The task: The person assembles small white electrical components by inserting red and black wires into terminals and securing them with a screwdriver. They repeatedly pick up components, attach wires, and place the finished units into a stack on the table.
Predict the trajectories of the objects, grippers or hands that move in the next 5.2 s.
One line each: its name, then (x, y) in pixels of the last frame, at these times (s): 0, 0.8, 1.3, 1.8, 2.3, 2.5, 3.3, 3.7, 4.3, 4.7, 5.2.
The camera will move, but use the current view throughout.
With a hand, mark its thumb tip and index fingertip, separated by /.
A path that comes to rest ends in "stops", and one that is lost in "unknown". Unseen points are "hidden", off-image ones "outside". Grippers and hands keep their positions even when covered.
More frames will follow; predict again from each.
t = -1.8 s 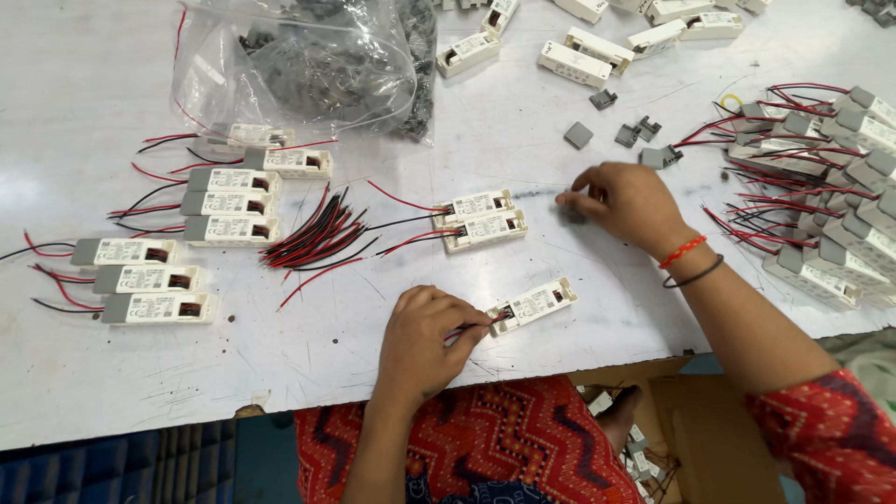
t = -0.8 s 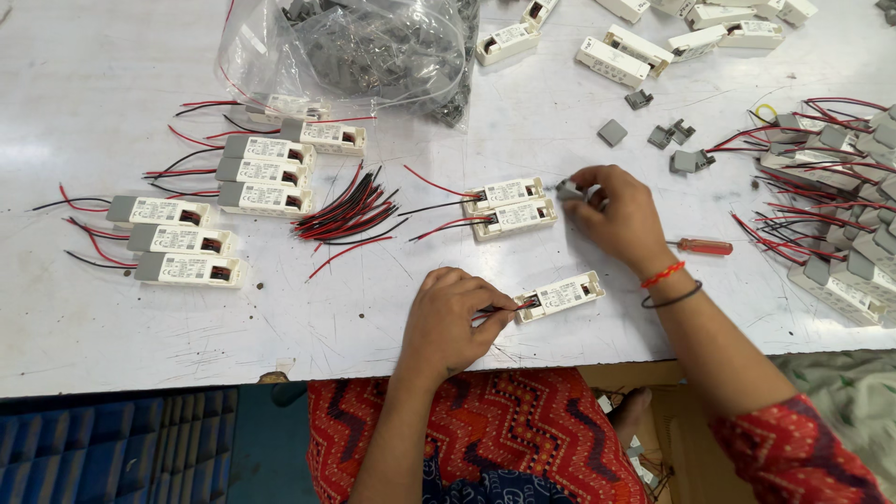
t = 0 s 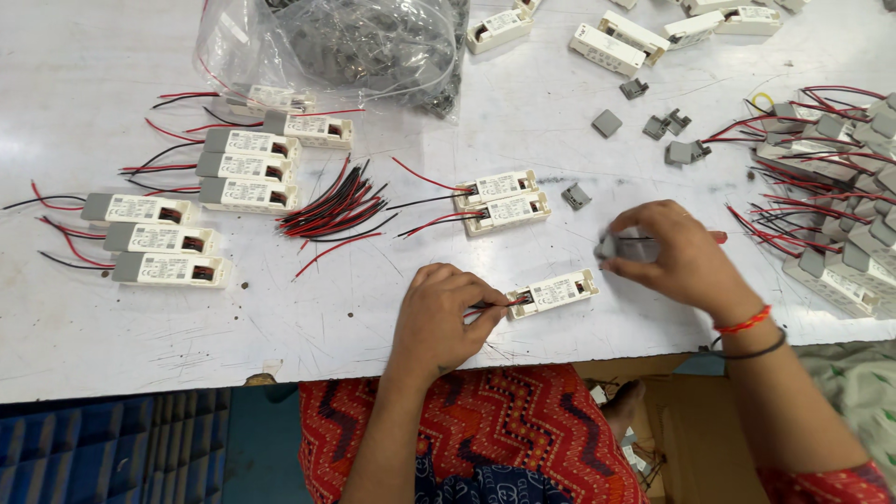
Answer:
white driver module with wires: (552, 293) (546, 298) (546, 298) (553, 289) (547, 287) (544, 286) (572, 422) (566, 417) (618, 340) hidden hidden
white driver module with wires: (505, 211) (505, 211) (505, 211) (505, 211) (505, 211) (505, 211) (505, 211) (505, 211) (505, 211) (530, 214) (547, 276)
white driver module with wires: (496, 188) (496, 188) (496, 188) (496, 188) (496, 188) (496, 188) (496, 188) (496, 188) (496, 188) (521, 187) (547, 248)
grey plastic end cap: (606, 249) (524, 303) (524, 303) (525, 300) (525, 296) (525, 295) hidden hidden hidden hidden hidden
single black wire: (357, 232) (357, 232) (357, 232) (357, 232) (357, 232) (357, 232) (357, 232) (357, 232) (357, 232) (357, 232) (373, 256)
left hand: (502, 310)/(503, 304) (501, 309)/(500, 304) (504, 313)/(502, 306) (508, 325)/(480, 304) (508, 323)/(478, 305) (504, 311)/(477, 298) (573, 433)/(558, 420) (580, 434)/(546, 408) (566, 376)/(550, 345) (499, 219)/(488, 191) (502, 285)/(496, 265)
right hand: (610, 265)/(615, 230) (532, 323)/(516, 299) (533, 323)/(521, 304) (608, 212)/(560, 255) (552, 213)/(534, 258) (526, 218)/(510, 252) (682, 293)/(622, 365) (674, 300)/(612, 362) (635, 342)/(621, 306) outside (638, 200)/(629, 163)

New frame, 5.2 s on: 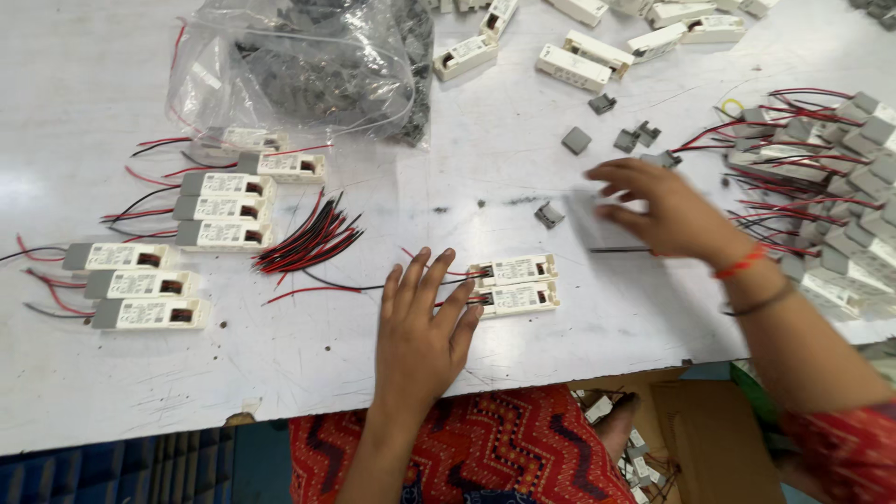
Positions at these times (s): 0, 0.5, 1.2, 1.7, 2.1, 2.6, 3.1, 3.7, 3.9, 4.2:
white driver module with wires: (515, 298) (501, 306) (501, 306) (527, 323) (524, 324) (527, 326) (530, 334) (532, 340) stops
grey plastic end cap: (549, 214) (549, 214) (556, 216) (527, 309) (508, 326) (506, 331) (506, 339) stops
left hand: (471, 309)/(466, 288) (436, 323)/(428, 312) (390, 323)/(386, 305) (481, 335)/(484, 329) (488, 333)/(488, 325) (486, 333)/(490, 327) (490, 342)/(496, 335) (495, 346)/(497, 339) stops
right hand: (610, 214)/(598, 178) (553, 221)/(541, 194) (556, 226)/(561, 220) (544, 331)/(535, 309) (530, 349)/(515, 325) (513, 325)/(500, 305) (521, 357)/(507, 327) (527, 361)/(511, 335) stops

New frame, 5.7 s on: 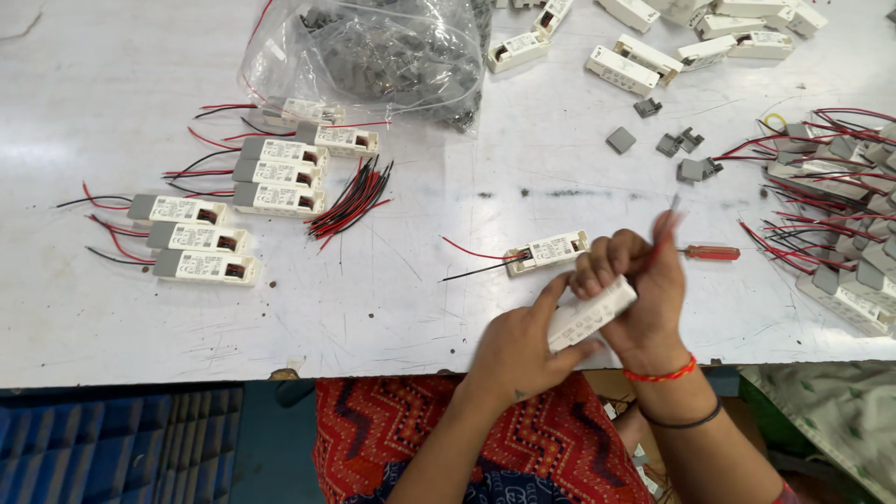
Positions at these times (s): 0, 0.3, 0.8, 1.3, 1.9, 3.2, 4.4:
white driver module with wires: (589, 314) (598, 321) (599, 325) (602, 322) (723, 241) hidden hidden
white driver module with wires: (547, 252) (547, 252) (547, 252) (547, 252) (547, 252) (594, 285) (595, 286)
grey plastic end cap: (692, 171) (692, 171) (692, 171) (692, 171) (692, 171) (641, 218) (572, 294)
left hand: (595, 351)/(565, 276) (576, 353)/(570, 308) (590, 349)/(581, 311) (577, 345)/(570, 314) (582, 315)/(562, 278) (541, 297)/(540, 291) (548, 309)/(537, 305)
right hand: (676, 216)/(624, 275) (708, 220)/(656, 283) (704, 217)/(649, 278) (704, 229)/(647, 283) (704, 273)/(739, 229) (646, 230)/(639, 203) (699, 226)/(633, 199)

